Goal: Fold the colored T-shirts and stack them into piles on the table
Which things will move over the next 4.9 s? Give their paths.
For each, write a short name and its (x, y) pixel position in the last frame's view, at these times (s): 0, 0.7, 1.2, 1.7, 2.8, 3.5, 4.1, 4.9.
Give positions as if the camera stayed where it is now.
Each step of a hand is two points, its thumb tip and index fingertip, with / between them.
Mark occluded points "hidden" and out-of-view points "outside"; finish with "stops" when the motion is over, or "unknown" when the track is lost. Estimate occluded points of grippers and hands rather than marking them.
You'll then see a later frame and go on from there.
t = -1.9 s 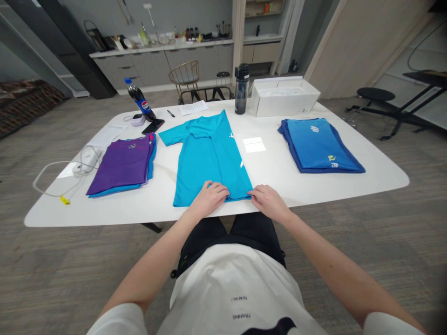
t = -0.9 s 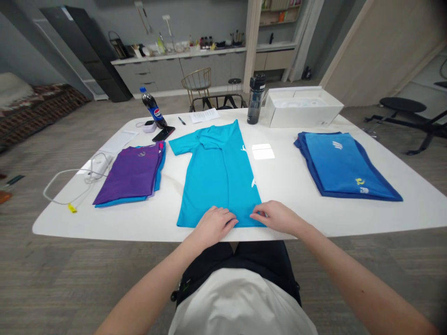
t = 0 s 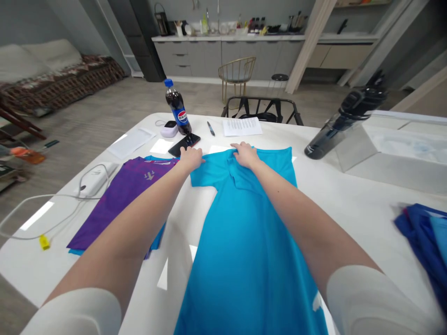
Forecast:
turquoise T-shirt with white print: (246, 237) (252, 231) (253, 229) (256, 228) (265, 257) (273, 267) (281, 283) (284, 284)
left hand: (204, 159)/(199, 155) (261, 130)/(254, 136) (246, 157)/(251, 155) (246, 146)/(245, 146) (252, 240)/(246, 230) (220, 324)/(214, 312) outside outside
right hand: (235, 153)/(232, 146) (248, 141)/(246, 140) (276, 166)/(281, 169) (284, 161)/(284, 161) (267, 216)/(264, 211) (239, 262)/(234, 255) (267, 285)/(258, 275) (272, 291)/(269, 284)

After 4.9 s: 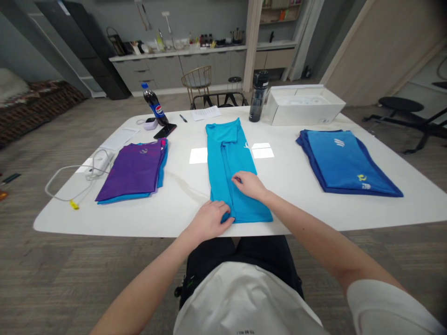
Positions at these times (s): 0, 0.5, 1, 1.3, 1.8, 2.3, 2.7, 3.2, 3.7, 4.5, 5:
turquoise T-shirt with white print: (234, 167) (236, 173) (235, 173) (235, 172) (235, 172) (234, 169) (234, 170) (234, 171) (232, 150) (229, 142) (229, 143)
left hand: (232, 216)/(228, 216) (226, 156)/(221, 154) (227, 147)/(224, 150) (227, 161)/(227, 158) (229, 164)/(226, 167) (235, 190)/(233, 175) (218, 201)/(231, 199) (216, 221)/(223, 220) (219, 151)/(221, 151) (214, 119)/(209, 114) (224, 131)/(222, 127)
right hand: (232, 178)/(232, 181) (234, 142)/(234, 137) (239, 135)/(238, 135) (240, 142)/(237, 138) (233, 163)/(232, 164) (237, 180)/(235, 171) (255, 192)/(248, 191) (269, 218)/(264, 218) (260, 149)/(259, 151) (239, 115)/(242, 116) (232, 128)/(232, 125)

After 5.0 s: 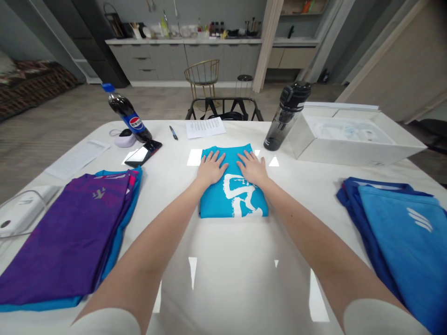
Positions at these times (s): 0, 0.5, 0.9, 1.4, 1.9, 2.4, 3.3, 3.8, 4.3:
turquoise T-shirt with white print: (232, 181) (230, 186) (234, 194) (234, 213) (241, 327) outside (233, 287) outside hidden
left hand: (227, 164)/(224, 154) (228, 182)/(225, 171) (230, 195)/(226, 182) (213, 224)/(218, 210) (193, 282)/(202, 277) (211, 282)/(217, 256) (210, 212)/(199, 204) (223, 228)/(225, 216) unknown
right hand: (238, 161)/(239, 154) (234, 181)/(235, 171) (240, 199)/(245, 183) (259, 216)/(265, 204) (276, 280)/(278, 283) (260, 275)/(270, 244) (257, 213)/(262, 211) (324, 265)/(313, 249) unknown

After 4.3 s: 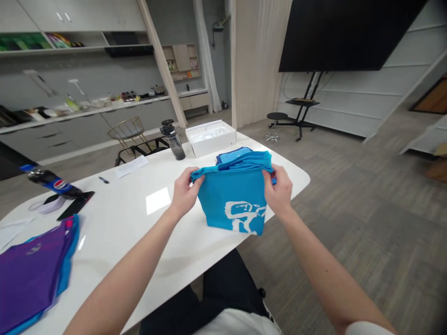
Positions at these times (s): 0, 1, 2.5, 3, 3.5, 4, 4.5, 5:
turquoise T-shirt with white print: (235, 194) (245, 172) (250, 168) stops
purple T-shirt with pink stripes: (29, 274) (29, 274) (22, 286) (44, 245) (148, 206) (167, 215) (175, 216) (164, 217)
left hand: (202, 176)/(200, 172) (221, 169)/(221, 166) (16, 262)/(24, 262) (98, 199)/(103, 198) (156, 198)/(154, 196) (181, 188)/(173, 183) (160, 172)/(162, 172) (130, 197)/(128, 195)
right hand: (266, 170)/(265, 167) (243, 154)/(244, 151) (102, 246)/(106, 249) (125, 217)/(130, 208) (176, 221)/(180, 220) (177, 206)/(188, 210) (183, 198)/(189, 203) (170, 192)/(169, 189)

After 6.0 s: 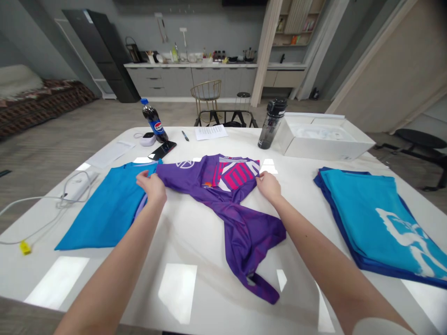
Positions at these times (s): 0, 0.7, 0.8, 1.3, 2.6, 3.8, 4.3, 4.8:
purple T-shirt with pink stripes: (227, 205) (226, 204) (226, 204) (241, 201) (243, 187) (240, 190) (237, 213) (224, 228)
left hand: (160, 172)/(158, 167) (201, 176)/(197, 169) (202, 176)/(197, 169) (205, 177)/(196, 169) (217, 158)/(217, 152) (257, 213)/(269, 193) (202, 272)/(213, 273) (198, 290)/(197, 284)
right hand: (258, 177)/(260, 176) (229, 172)/(229, 174) (246, 170)/(246, 172) (300, 179)/(303, 173) (252, 162)/(256, 156) (274, 215)/(270, 215) (252, 273)/(247, 252) (243, 280)/(240, 260)

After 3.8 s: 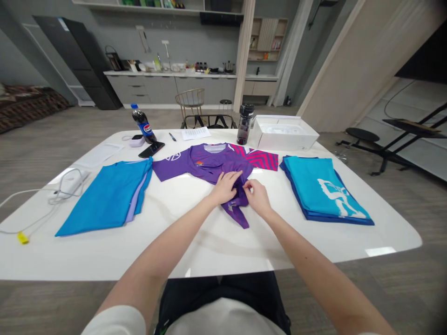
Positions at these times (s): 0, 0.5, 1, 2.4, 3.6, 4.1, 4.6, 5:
purple T-shirt with pink stripes: (220, 172) (218, 183) (210, 193) (220, 198) (218, 206) stops
left hand: (234, 189)/(242, 173) (192, 232)/(202, 232) (190, 244)/(190, 242) (209, 226)/(207, 207) (164, 157)/(164, 154) (160, 148)/(159, 147) (170, 149)/(169, 144) (200, 160)/(197, 154)
right hand: (246, 187)/(243, 188) (231, 227)/(227, 214) (224, 233)/(222, 221) (241, 230)/(239, 213) (236, 163)/(239, 157) stops

